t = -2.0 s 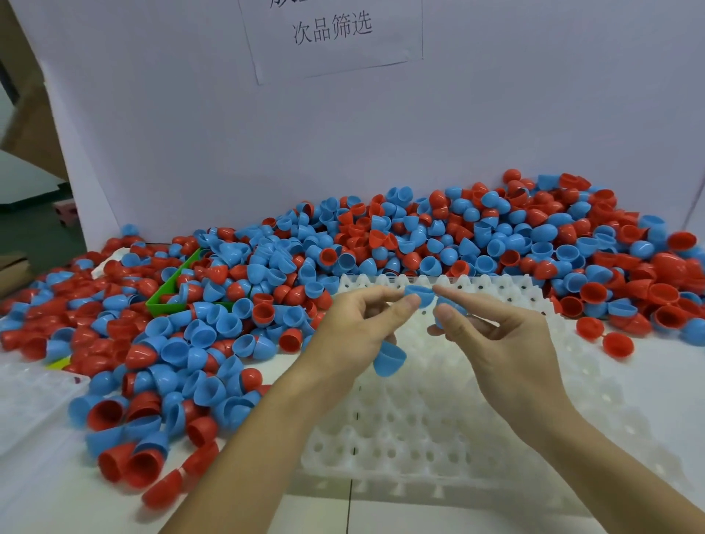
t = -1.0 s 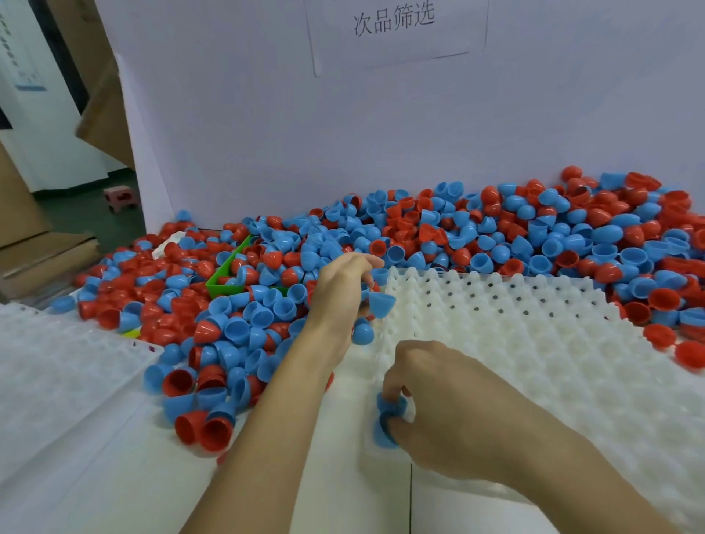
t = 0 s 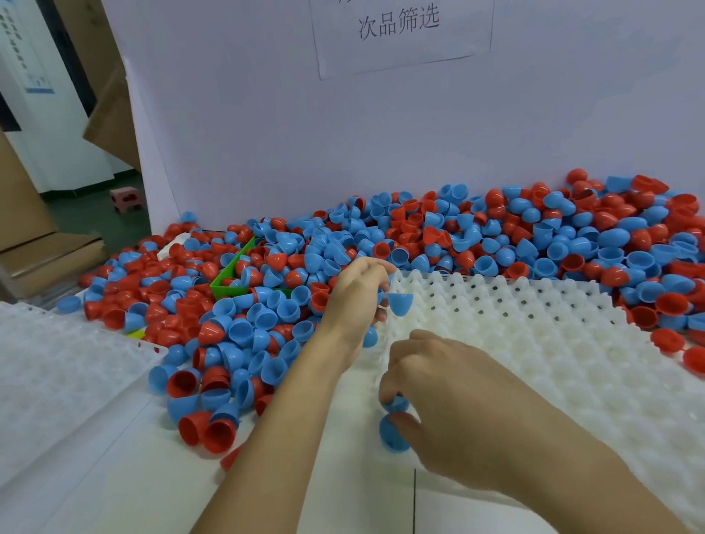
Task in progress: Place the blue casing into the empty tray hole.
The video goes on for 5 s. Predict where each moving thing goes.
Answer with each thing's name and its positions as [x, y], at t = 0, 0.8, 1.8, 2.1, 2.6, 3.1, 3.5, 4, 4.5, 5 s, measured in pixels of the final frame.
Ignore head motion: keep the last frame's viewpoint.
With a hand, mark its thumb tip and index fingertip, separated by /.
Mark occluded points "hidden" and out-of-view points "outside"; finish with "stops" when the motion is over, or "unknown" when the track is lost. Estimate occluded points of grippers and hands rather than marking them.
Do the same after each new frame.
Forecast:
blue hinged casing: [394, 303] [397, 306] [457, 333] [453, 378] [431, 429] stops
left hand: [381, 281]/[396, 277] [385, 284]/[400, 280] [448, 307]/[452, 274] [420, 275]/[425, 264] [375, 270]/[388, 264] [342, 282]/[350, 279] [349, 321]/[360, 305] [368, 277]/[380, 281] [335, 268]/[344, 264] [365, 327]/[384, 318]
right hand: [382, 401]/[378, 398] [391, 402]/[384, 408] [458, 337]/[443, 320] [443, 371]/[437, 364] [424, 413]/[430, 410] [419, 402]/[420, 394] [430, 367]/[417, 352] [448, 345]/[431, 334] [457, 340]/[438, 333] [460, 341]/[439, 334]

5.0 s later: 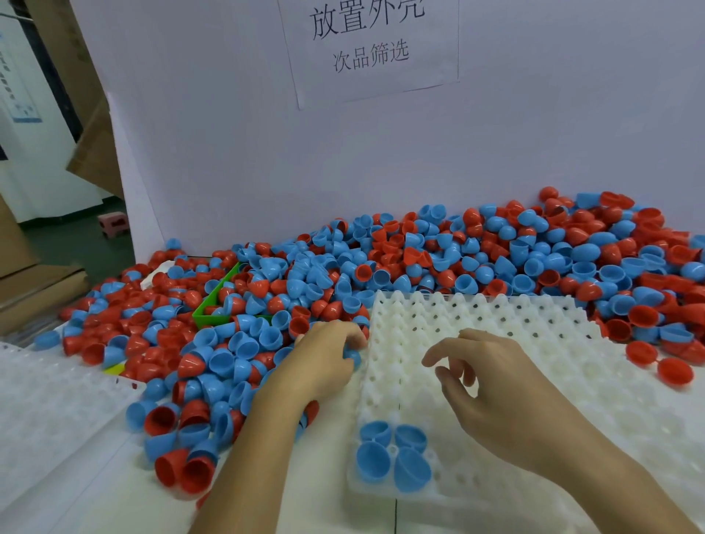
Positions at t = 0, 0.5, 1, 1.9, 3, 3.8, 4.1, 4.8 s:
blue hinged casing: hidden hidden hidden [429, 333] [445, 321] [436, 354] [454, 424] [448, 459]
blue half shell: [352, 358] [316, 215] hidden hidden hidden hidden hidden hidden
blue and red shell pieces: hidden hidden hidden [415, 309] [247, 200] hidden hidden hidden
left hand: [347, 352]/[366, 341] [334, 226]/[318, 201] [368, 335]/[370, 310] [414, 324]/[430, 296] [273, 195]/[228, 176] [438, 334]/[436, 309] [395, 300]/[400, 297] [331, 289]/[343, 282]
right hand: [436, 364]/[416, 358] [433, 364]/[415, 353] [435, 363]/[417, 353] [430, 334]/[431, 311] [445, 322]/[450, 320] [429, 354]/[427, 347] [437, 419]/[450, 417] [426, 466]/[438, 449]

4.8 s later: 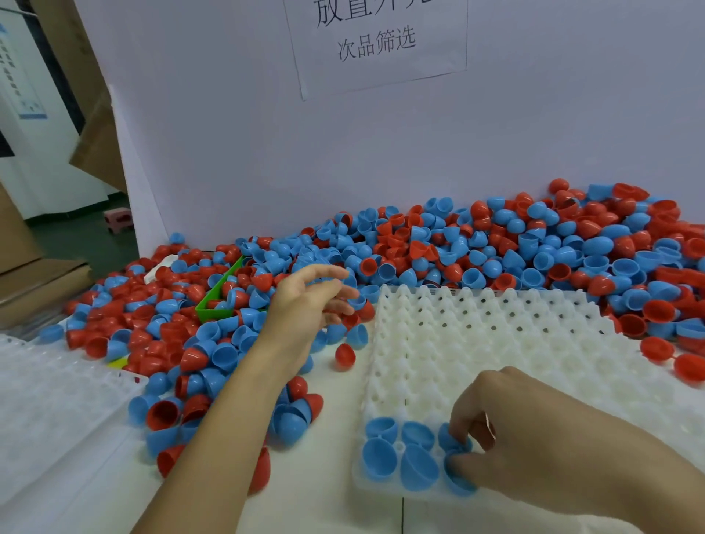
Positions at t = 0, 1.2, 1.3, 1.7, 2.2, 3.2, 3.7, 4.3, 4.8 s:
blue plastic shell: hidden hidden hidden hidden hidden [357, 325] [349, 314] [387, 294] [457, 353]
left hand: [336, 282]/[348, 275] [340, 285]/[334, 312] [360, 296]/[351, 316] [316, 291]/[277, 262] [352, 376]/[359, 373] [353, 329]/[358, 318] [346, 320]/[346, 291] [391, 303]/[375, 262] [466, 366]/[465, 317]
right hand: [434, 463]/[446, 446] [451, 350]/[448, 374] [450, 352]/[447, 374] [449, 353]/[442, 370] [449, 355]/[442, 371] [442, 358]/[439, 376] [443, 359]/[436, 375] [447, 334]/[440, 327] [455, 348]/[448, 339]

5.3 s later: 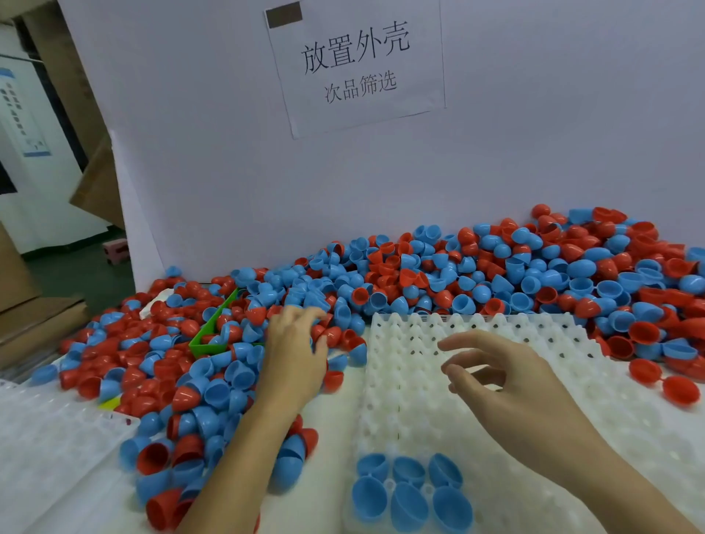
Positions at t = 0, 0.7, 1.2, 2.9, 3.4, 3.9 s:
blue hinged casing: hidden [376, 340] [433, 375] hidden [491, 512] [493, 509]
left hand: [327, 332]/[325, 310] [382, 352]/[373, 314] [427, 363]/[420, 329] unknown

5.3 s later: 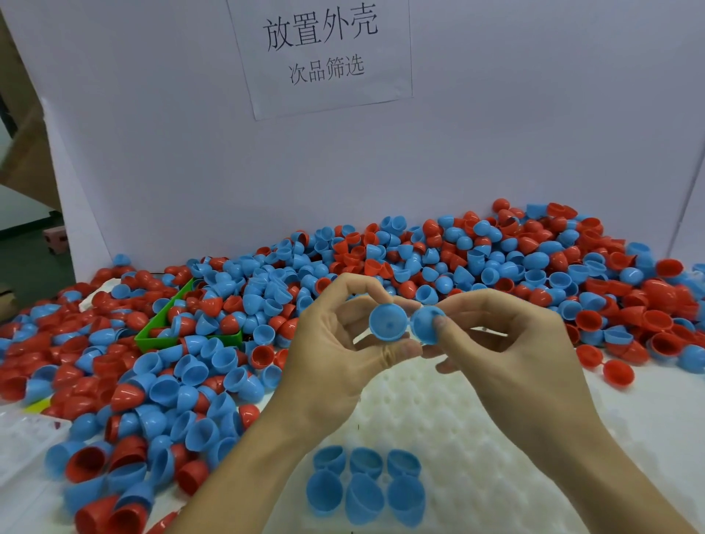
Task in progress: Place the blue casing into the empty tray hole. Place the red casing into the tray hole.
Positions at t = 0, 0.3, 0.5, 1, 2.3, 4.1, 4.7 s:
blue hinged casing: [408, 323] [408, 321] [410, 336] [447, 448] [442, 484] stops
left hand: [424, 345]/[396, 305] [420, 341]/[398, 303] [410, 341]/[414, 302] [379, 339]/[384, 326] [344, 337]/[359, 332] unknown
right hand: [429, 321]/[427, 319] [433, 316]/[435, 320] [417, 347]/[427, 313] [430, 446]/[439, 444] [619, 339]/[592, 326] unknown

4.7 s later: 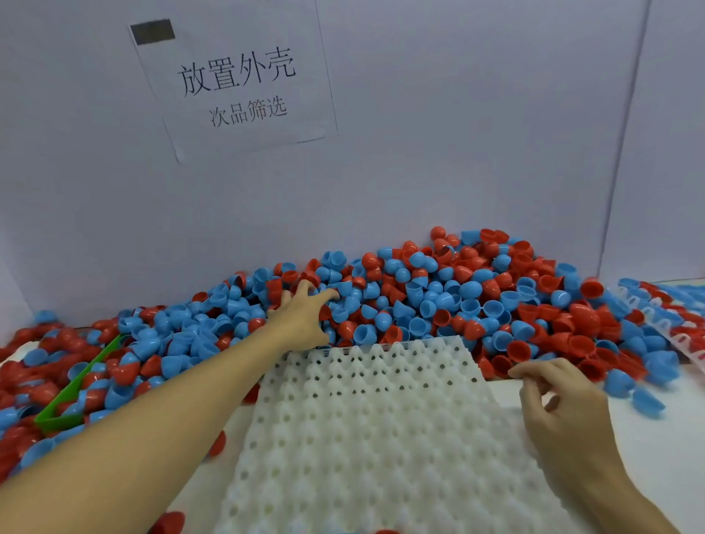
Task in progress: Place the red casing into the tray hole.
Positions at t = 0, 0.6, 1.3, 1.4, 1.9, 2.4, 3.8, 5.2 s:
bunch of red and blue casings: hidden [300, 291] [281, 276] [261, 277] [188, 296] [254, 286] [237, 324] [193, 408]
red hinged casing: hidden hidden hidden hidden [229, 353] [305, 351] [385, 381] [429, 414]
left hand: [327, 338]/[336, 293] [343, 325]/[327, 293] [294, 268]/[285, 253] [274, 261]/[266, 251] [198, 272]/[194, 273] [267, 263]/[260, 257] [251, 299]/[242, 307] [204, 377]/[200, 397]
right hand: [523, 384]/[506, 373] [516, 382]/[500, 378] [515, 383]/[497, 378] [514, 384]/[496, 380] [515, 386]/[496, 379] [323, 295]/[311, 294] [370, 392]/[372, 387] [430, 425]/[400, 380]

